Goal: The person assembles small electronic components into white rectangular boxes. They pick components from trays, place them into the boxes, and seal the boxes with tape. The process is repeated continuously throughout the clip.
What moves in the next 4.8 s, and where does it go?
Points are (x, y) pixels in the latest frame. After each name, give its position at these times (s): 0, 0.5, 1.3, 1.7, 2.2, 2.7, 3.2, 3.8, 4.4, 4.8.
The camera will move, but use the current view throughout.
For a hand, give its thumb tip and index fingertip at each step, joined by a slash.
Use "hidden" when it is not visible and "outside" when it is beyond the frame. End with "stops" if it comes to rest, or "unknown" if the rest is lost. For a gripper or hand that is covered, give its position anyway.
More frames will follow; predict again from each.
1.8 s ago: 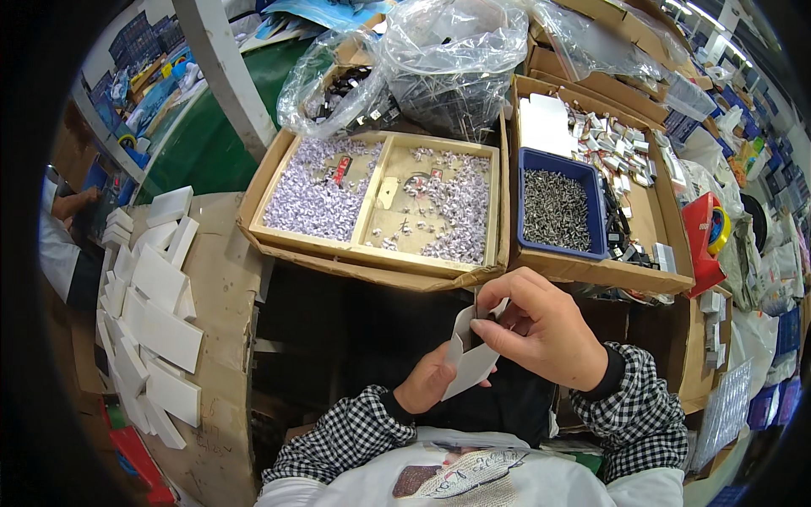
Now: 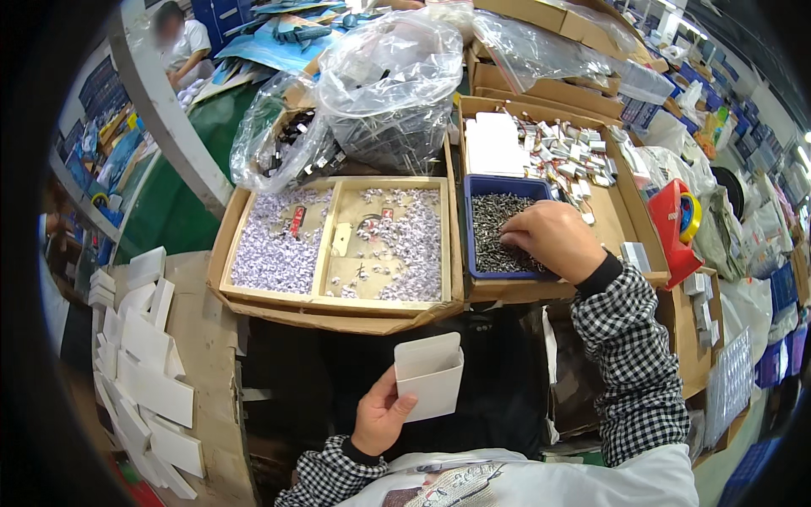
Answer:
small white cardboard box: (430, 380) (431, 365) (409, 359) (396, 361) (389, 360) (382, 359) (454, 380) (484, 428) stops
pinch of small metal and plastic parts: (504, 240) (513, 224) (386, 263) (373, 232) (314, 233) (359, 307) hidden hidden hidden hidden
left hand: (418, 398)/(409, 359) (413, 385)/(405, 342) (396, 380)/(385, 341) (382, 382)/(373, 345) unknown
right hand: (506, 238)/(511, 233) (512, 225)/(524, 220) (392, 267)/(394, 258) (376, 232)/(381, 220) (318, 234)/(320, 225) (366, 308)/(360, 296) (483, 372)/(485, 337) (505, 416)/(503, 405) (502, 412)/(501, 404) (501, 414)/(495, 405)

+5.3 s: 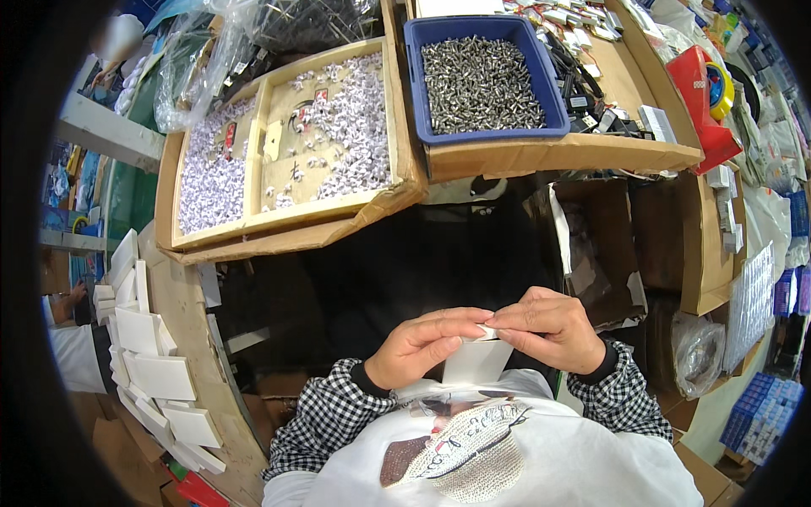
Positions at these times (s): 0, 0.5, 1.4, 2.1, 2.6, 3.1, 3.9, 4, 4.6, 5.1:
small white cardboard box: (478, 356) (471, 356) (474, 347) (478, 345) (477, 350) (472, 348) (458, 339) (457, 337) (453, 339) (256, 371)
piece of clear tape: hidden hidden hidden (720, 136) (727, 141) (688, 180) (470, 325) (469, 325) hidden hidden
left hand: (463, 353)/(484, 333) (458, 354)/(474, 329) (463, 342)/(473, 328) (460, 325)/(466, 313) (458, 328)/(461, 318) (454, 330)/(458, 312) (460, 345)/(473, 306) (458, 346)/(475, 308) (457, 322)/(455, 318) (273, 337)/(262, 306)
right hand: (502, 336)/(494, 322) (493, 350)/(484, 322) (496, 338)/(491, 321) (730, 132)/(718, 132) (740, 155)/(729, 154) (684, 193)/(675, 192) (480, 318)/(472, 327) (480, 319)/(473, 328) (459, 341)/(479, 352) (474, 316)/(495, 316)

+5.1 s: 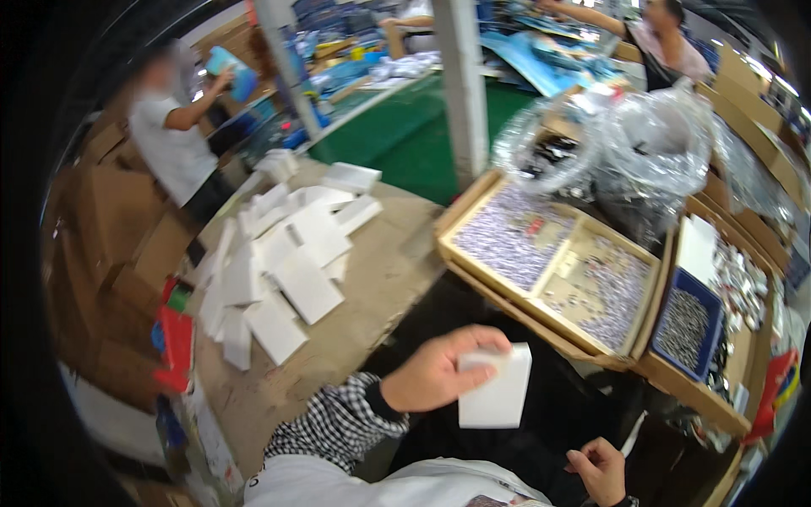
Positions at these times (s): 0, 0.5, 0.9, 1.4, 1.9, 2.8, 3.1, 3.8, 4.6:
small white cardboard box: (494, 387) (247, 214) (253, 212) (246, 210) stops
small white cardboard box: hidden hidden hidden hidden (691, 250) (561, 397) (545, 420) (560, 427) (572, 425)
left hand: (488, 373)/(501, 351) (240, 218)/(242, 197) (240, 215)/(238, 199) (483, 342)/(496, 333) (539, 407)/(552, 398) (530, 458)/(575, 390) (508, 478)/(571, 418) (541, 459)/(569, 387) (545, 444)/(576, 392)
right hand: (569, 453)/(579, 462) (566, 454)/(572, 456) (665, 419)/(669, 414) (713, 271)/(715, 274) (702, 252)/(707, 260) (603, 390)/(597, 385) (584, 414)/(580, 405) (580, 437)/(581, 410) (580, 430)/(581, 411)

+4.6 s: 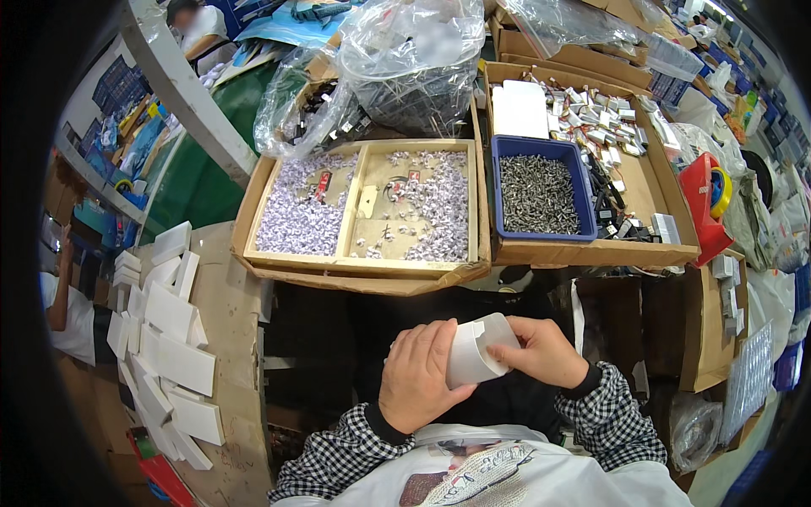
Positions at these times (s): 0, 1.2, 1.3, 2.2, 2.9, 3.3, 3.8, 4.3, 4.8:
small white cardboard box: (479, 351) (489, 377) (489, 377) (488, 383) (493, 398) (488, 342) (488, 349) (478, 346) (484, 386)
left hand: (469, 381)/(454, 321) (478, 379)/(470, 335) (477, 381)/(473, 337) (473, 362)/(478, 341) (488, 373)/(489, 357) (499, 371)/(464, 308) (489, 372)/(464, 316) (492, 372)/(453, 313) (486, 382)/(465, 334)
right hand: (492, 352)/(482, 332) (512, 362)/(525, 332) (513, 364)/(521, 337) (515, 363)/(507, 342) (513, 376)/(503, 358) (499, 334)/(496, 310) (503, 336)/(497, 314) (496, 345)/(489, 312) (497, 369)/(490, 343)

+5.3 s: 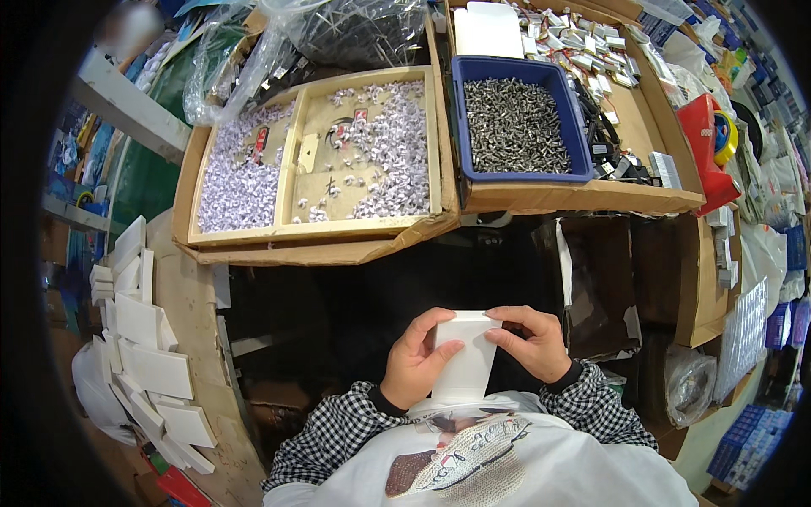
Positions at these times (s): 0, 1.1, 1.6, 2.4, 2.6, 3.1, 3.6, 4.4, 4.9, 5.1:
small white cardboard box: (464, 356) (459, 343) (457, 343) (458, 343) (465, 343) (461, 343) (457, 341) (456, 341) (514, 358) (498, 344)
piece of clear tape: hidden hidden (724, 180) (725, 194) (723, 194) (492, 321) (468, 332) (451, 317) hidden hidden
left hand: (460, 349)/(453, 314) (442, 322)/(437, 300) (435, 320)/(434, 295) (437, 321)/(435, 296) (444, 319)/(440, 295) (460, 336)/(454, 310) (457, 348)/(448, 310) (458, 333)/(445, 303) (486, 377)/(525, 313) (489, 402)/(505, 311)
right hand: (488, 337)/(487, 314) (717, 218)/(714, 210) (736, 179)/(725, 175) (731, 206)/(725, 204) (723, 205)/(716, 200) (507, 319)/(501, 310) (482, 327)/(484, 307) (463, 340)/(466, 312) (531, 320)/(519, 312) (662, 199)/(653, 190)

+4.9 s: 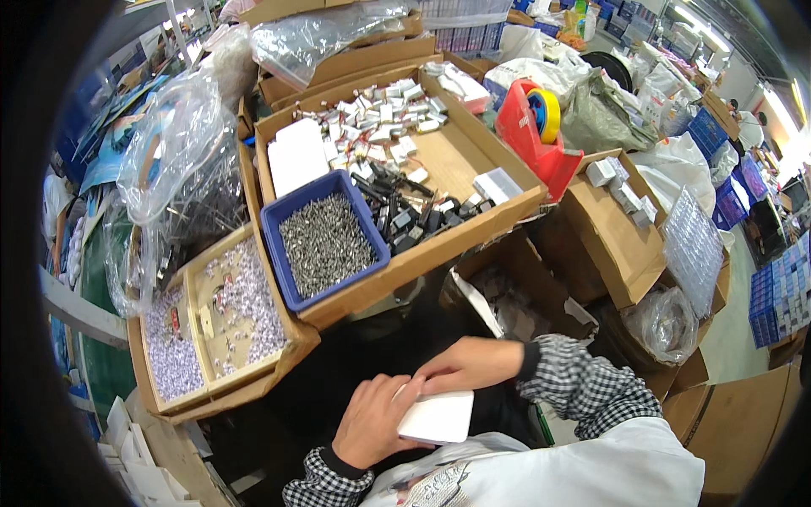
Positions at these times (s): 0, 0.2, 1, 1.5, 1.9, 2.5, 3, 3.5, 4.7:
small white cardboard box: (435, 416) (413, 411) (401, 402) (396, 402) (387, 403) (386, 412) (384, 415) (394, 412) (381, 409)
folded white paper leaflet: (498, 185) (498, 185) (498, 188) (427, 163) (420, 171) (441, 217) (364, 396) hidden hidden
left hand: (426, 440)/(420, 378) (429, 459)/(409, 382) (409, 442)/(404, 379) (404, 441)/(399, 378) (393, 442)/(389, 381) (354, 437)/(405, 391) (346, 435)/(408, 398) (362, 434)/(408, 399) (357, 435)/(403, 386)
right hand: (427, 382)/(422, 378) (486, 224)/(478, 218) (503, 172)/(507, 167) (434, 145)/(434, 138) (422, 157)/(423, 161) (436, 205)/(422, 188) (394, 397)/(367, 389) (411, 323)/(398, 307) (410, 182)/(415, 174)

